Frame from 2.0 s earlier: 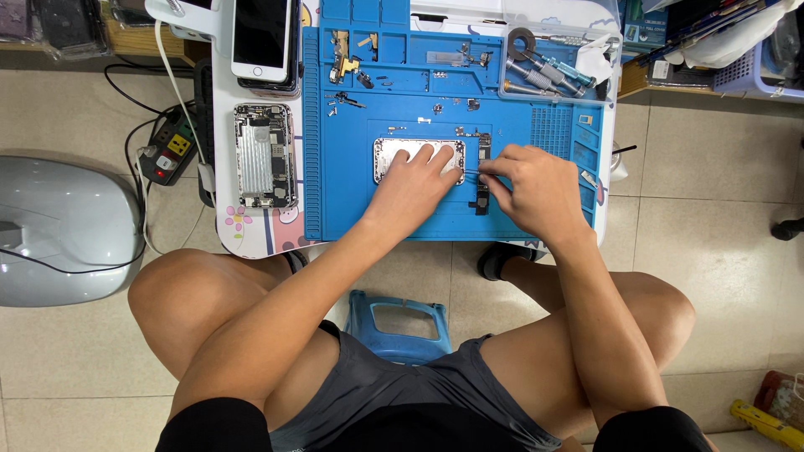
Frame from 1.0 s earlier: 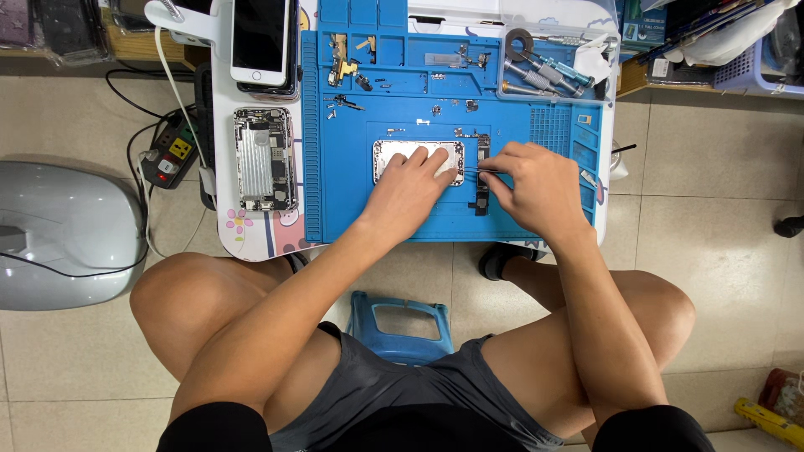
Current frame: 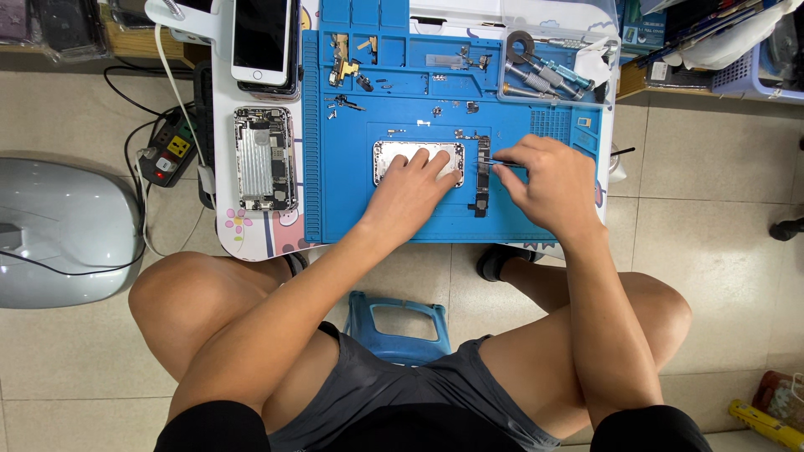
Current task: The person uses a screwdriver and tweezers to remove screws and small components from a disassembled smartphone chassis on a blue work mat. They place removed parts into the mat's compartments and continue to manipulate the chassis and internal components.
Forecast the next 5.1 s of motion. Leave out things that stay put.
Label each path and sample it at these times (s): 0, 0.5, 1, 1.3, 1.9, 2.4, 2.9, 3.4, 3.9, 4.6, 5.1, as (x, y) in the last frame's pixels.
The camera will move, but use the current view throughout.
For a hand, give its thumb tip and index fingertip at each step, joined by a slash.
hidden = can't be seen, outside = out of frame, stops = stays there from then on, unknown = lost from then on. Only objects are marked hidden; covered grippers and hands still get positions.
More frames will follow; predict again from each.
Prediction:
curved metal tweezers: (513, 164) (518, 164) (519, 161) (519, 153) (542, 152) (570, 126) (597, 123) (577, 130) (568, 143) (532, 163) (521, 151)
left hand: (435, 183)/(455, 175) (436, 185)/(453, 179) (433, 181)/(453, 175) (434, 182)/(450, 175) (399, 189)/(400, 191) (385, 202)/(388, 208) (390, 200)/(395, 208) (440, 189)/(432, 190) (432, 133)/(440, 150) (430, 120)/(438, 127) (429, 118)/(439, 125)
right hand: (499, 164)/(496, 160) (502, 162)/(501, 156) (504, 159)/(503, 155) (507, 151)/(507, 145) (557, 140)/(533, 105) (544, 116)/(535, 110) (568, 109)/(564, 103) (541, 118)/(534, 120) (538, 126)/(539, 110) (512, 175)/(519, 135) (514, 174)/(517, 138)

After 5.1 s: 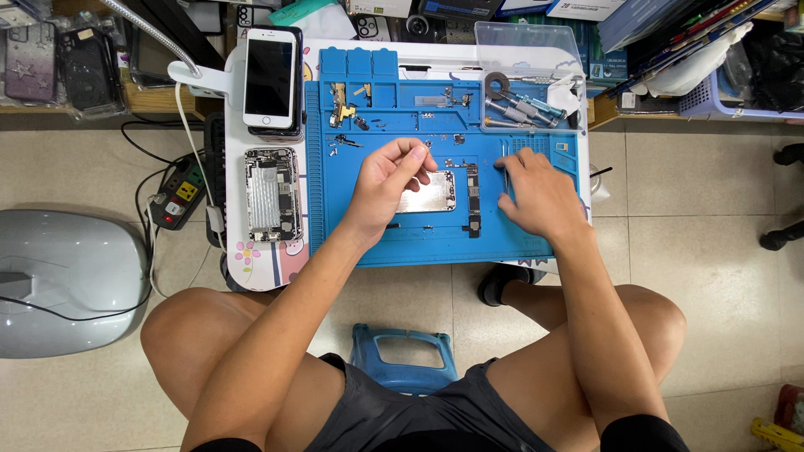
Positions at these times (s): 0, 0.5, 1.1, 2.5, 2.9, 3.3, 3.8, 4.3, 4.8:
light blue precision screwdriver: (540, 105) (540, 105) (540, 105) (606, 86) (553, 119) (532, 134) (523, 138) (511, 133) (498, 127)
left hand: (420, 149)/(430, 155) (416, 146)/(426, 153) (414, 148)/(424, 155) (426, 153)/(433, 164) (438, 155)/(445, 158) (449, 152)/(457, 153) (447, 154)/(453, 153) (444, 148)/(452, 148) (436, 146)/(444, 146)
right hand: (502, 197)/(502, 165) (565, 110)/(561, 107) (560, 113)/(559, 106) (652, 63)/(627, 81) (583, 103)/(550, 113) (501, 124)/(499, 127) (482, 132)/(483, 137) (478, 131)/(479, 135) (467, 129)/(470, 134)

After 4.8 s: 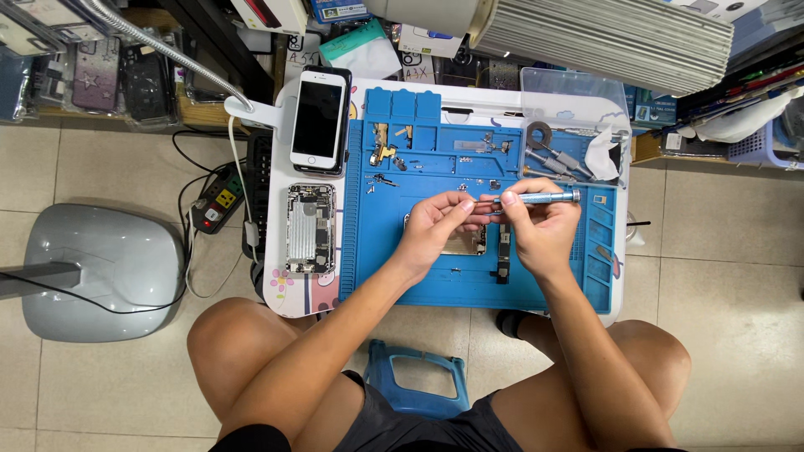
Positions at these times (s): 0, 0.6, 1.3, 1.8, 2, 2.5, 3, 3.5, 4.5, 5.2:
light blue precision screwdriver: (538, 198) (539, 197) (541, 199) (571, 212) (553, 222) (519, 240) stops
left hand: (472, 204)/(480, 202) (474, 202)/(483, 203) (464, 198)/(481, 205) (479, 250)/(476, 240) (474, 273)/(473, 250) (472, 278)/(474, 250) (472, 274)/(474, 250) (467, 260)/(473, 249) (459, 261)/(475, 247) (457, 259)/(475, 248)
right hand: (505, 192)/(507, 195) (507, 190)/(509, 193) (510, 193)/(509, 196) (539, 204)/(537, 209) (524, 219)/(524, 221) (498, 243)/(500, 244) stops

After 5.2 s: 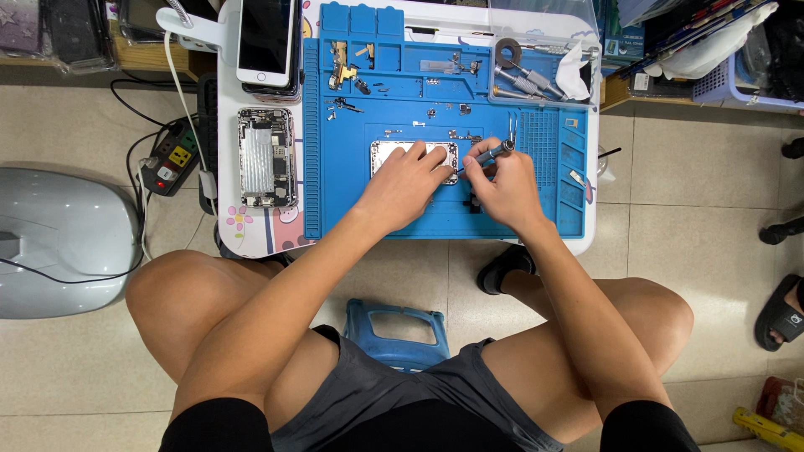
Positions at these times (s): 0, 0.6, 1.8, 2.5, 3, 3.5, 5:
light blue precision screwdriver: (489, 156) (488, 156) (476, 163) (478, 160) (478, 164) (475, 163) (471, 164)

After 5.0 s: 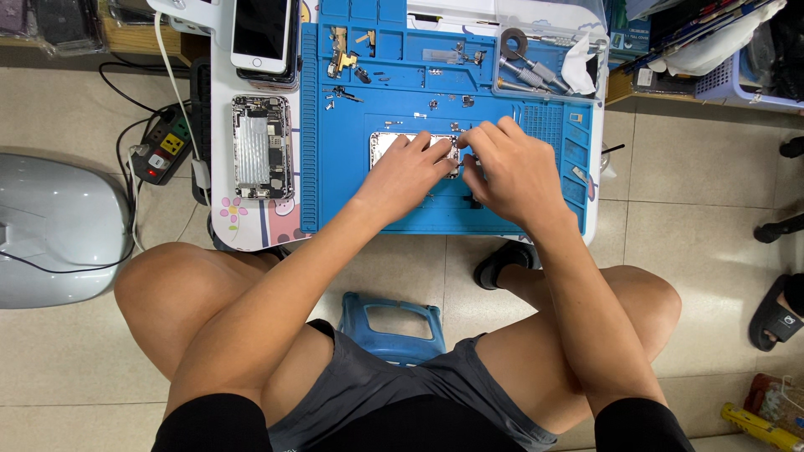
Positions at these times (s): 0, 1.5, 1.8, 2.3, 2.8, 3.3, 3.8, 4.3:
left hand: (435, 167)/(446, 166) (421, 170)/(444, 165) (422, 171)/(445, 166) (424, 171)/(445, 167) (420, 174)/(443, 169) (421, 172)/(444, 167) (428, 169)/(442, 171) (449, 159)/(450, 162)

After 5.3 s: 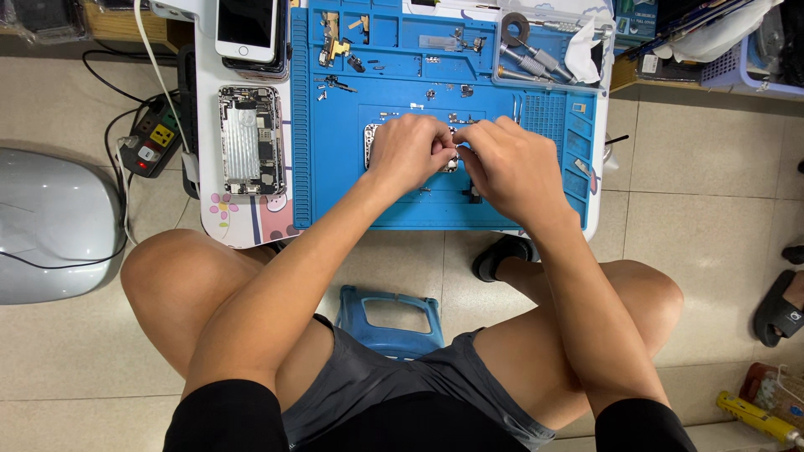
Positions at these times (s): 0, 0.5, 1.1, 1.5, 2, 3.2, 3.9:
left hand: (444, 152)/(447, 153) (444, 151)/(447, 154) (444, 154)/(446, 154) (442, 152)/(444, 155) (445, 155)/(443, 156) (442, 167)/(447, 161) (442, 170)/(447, 159)
right hand: (467, 147)/(463, 142) (468, 149)/(473, 150) (465, 148)/(473, 154) (466, 145)/(474, 160) (465, 148)/(468, 156) (468, 142)/(473, 147) (465, 140)/(469, 146)

